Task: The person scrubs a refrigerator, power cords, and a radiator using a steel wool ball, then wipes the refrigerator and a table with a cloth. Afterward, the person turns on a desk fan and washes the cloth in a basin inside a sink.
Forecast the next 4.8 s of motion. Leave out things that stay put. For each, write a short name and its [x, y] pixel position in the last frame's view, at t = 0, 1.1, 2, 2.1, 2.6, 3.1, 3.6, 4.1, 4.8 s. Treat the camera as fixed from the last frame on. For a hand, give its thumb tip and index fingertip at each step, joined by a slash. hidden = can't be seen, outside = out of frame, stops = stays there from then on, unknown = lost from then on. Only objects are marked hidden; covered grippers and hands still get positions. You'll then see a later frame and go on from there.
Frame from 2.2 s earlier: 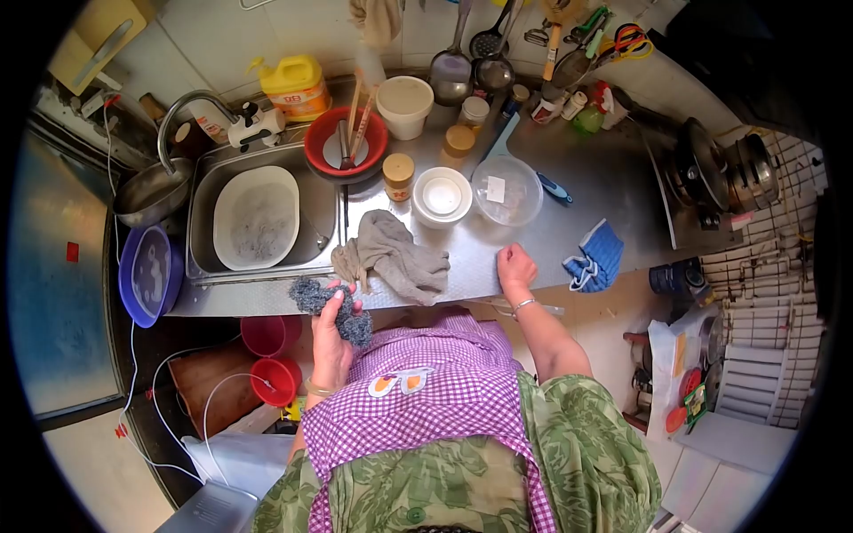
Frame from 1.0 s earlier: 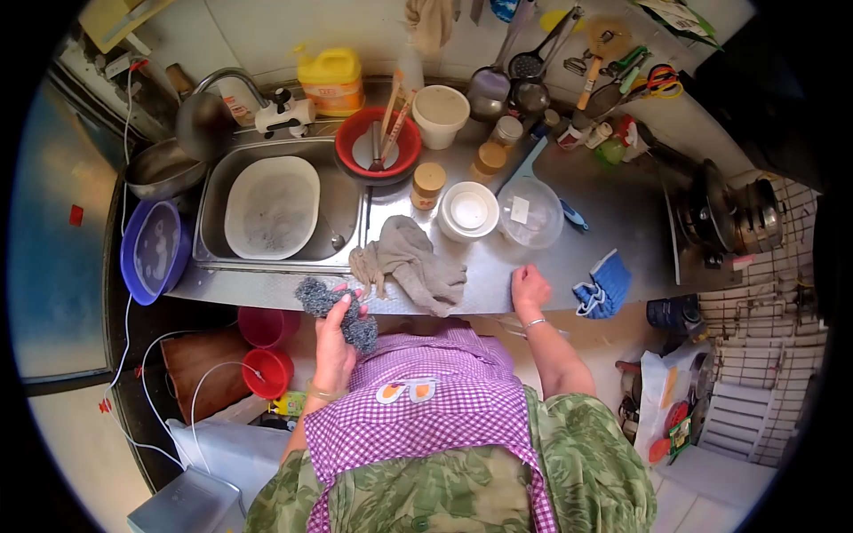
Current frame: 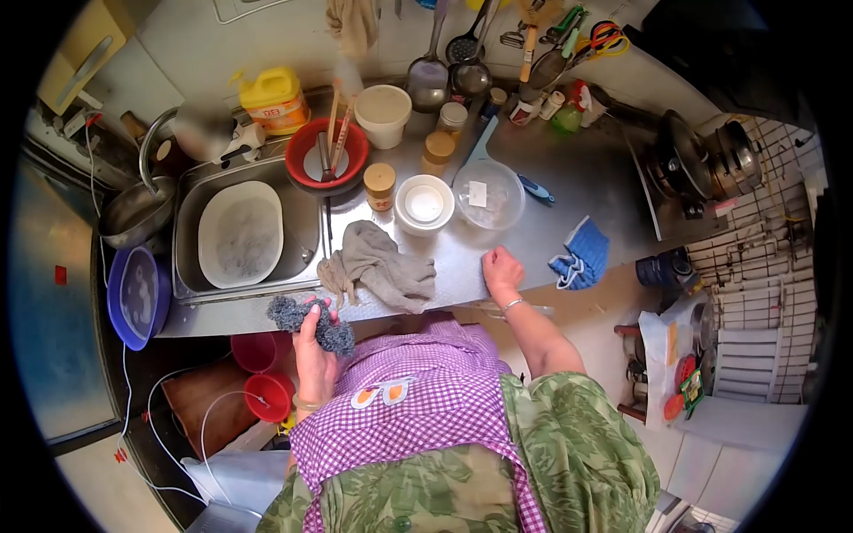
right hand: [492, 253]/[495, 259] [490, 252]/[494, 259] [490, 252]/[495, 259] [490, 252]/[494, 259] [490, 252]/[494, 259] [491, 253]/[496, 259] [491, 253]/[494, 259] [490, 252]/[494, 258] [402, 287]/[397, 254]

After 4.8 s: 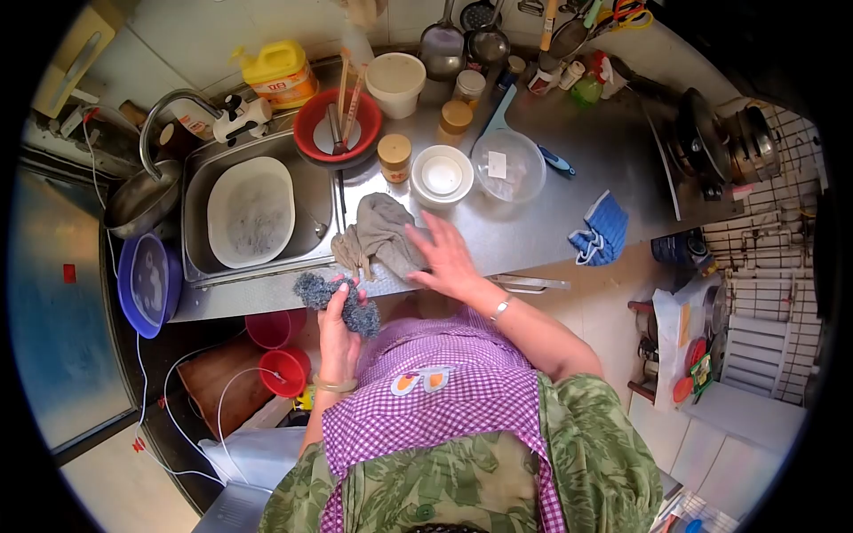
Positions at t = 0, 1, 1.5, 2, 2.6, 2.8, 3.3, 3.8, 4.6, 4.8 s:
steel wool scrubber: [337, 301] [317, 320] [333, 305] [442, 287] [499, 292] [504, 278] [418, 363] [458, 311] [495, 240] [495, 240]
large grey cloth: [395, 237] [421, 240] [405, 243] [405, 243] [405, 243] [405, 243] [398, 237] [573, 287] [560, 332] [518, 348]
blue striped cloth: [600, 231] [600, 231] [600, 231] [601, 219] [589, 212] [591, 206] [588, 216] stops
left hand: [344, 288]/[341, 278] [320, 305]/[320, 294] [342, 292]/[341, 280] [469, 275]/[459, 264] [526, 270]/[512, 265] [530, 260]/[519, 253] [432, 346]/[424, 333] [485, 305]/[478, 290] [553, 332]/[535, 310] [489, 352]/[479, 332]
right hand: [420, 263]/[415, 229] [440, 265]/[417, 239] [523, 256]/[528, 230] [605, 219]/[608, 206] [597, 229]/[595, 211] [586, 225]/[586, 209] [423, 262]/[404, 239] [596, 281]/[575, 272] [585, 324]/[563, 319] [543, 353]/[517, 342]

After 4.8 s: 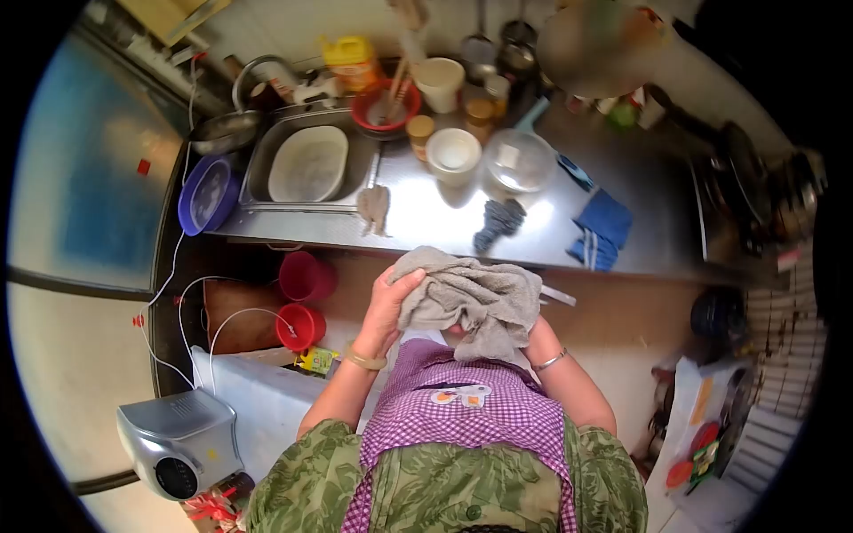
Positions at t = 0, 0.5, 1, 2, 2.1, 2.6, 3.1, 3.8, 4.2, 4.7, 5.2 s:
large grey cloth: [468, 301] [308, 206] [298, 158] [284, 160] [286, 158] [317, 181] [304, 160] [311, 172] [297, 169] [312, 170] [293, 166]
left hand: [421, 269]/[425, 259] [246, 189]/[263, 188] [265, 169]/[262, 159] [242, 153]/[247, 152] [238, 153]/[243, 154] [303, 189]/[299, 164] [285, 158]/[287, 151] [285, 165]/[285, 167] [282, 150]/[296, 153] [292, 158]/[294, 165] [283, 153]/[295, 153]
right hand: [473, 290]/[453, 275] [333, 167]/[333, 172] [295, 131]/[296, 137] [309, 141]/[311, 132] [326, 137]/[328, 128] [322, 172]/[323, 166] [308, 146]/[313, 137] [322, 161]/[331, 149] [272, 176]/[278, 164] [315, 153]/[324, 149] [263, 171]/[267, 165]

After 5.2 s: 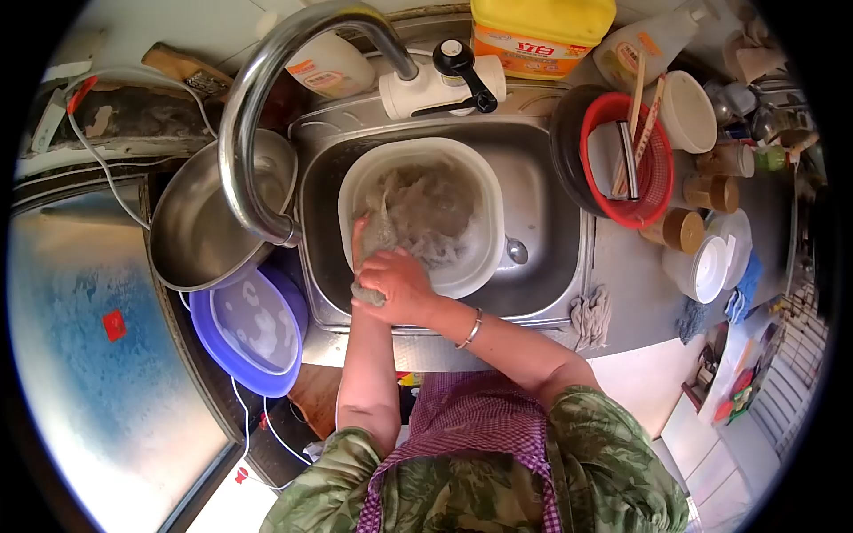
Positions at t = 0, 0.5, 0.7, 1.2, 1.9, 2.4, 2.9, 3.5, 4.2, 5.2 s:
large grey cloth: [395, 233] [405, 209] [402, 220] [394, 230] [386, 251] [411, 234] [422, 238] [390, 240] [430, 262] [424, 230]
left hand: [366, 217]/[387, 205] [375, 214]/[384, 207] [366, 210]/[386, 202] [385, 228]/[393, 218] [371, 225]/[392, 215] [369, 248]/[337, 223] [427, 252]/[388, 201] [400, 265]/[344, 219] [427, 279]/[430, 248] [462, 246]/[443, 228]
right hand: [367, 294]/[368, 278] [427, 204]/[438, 190] [400, 232]/[400, 210] [395, 213]/[404, 207] [364, 298]/[363, 280] [472, 189]/[474, 188] [422, 231]/[421, 212] [408, 256]/[407, 202] [426, 216]/[426, 199] [409, 214]/[411, 195]

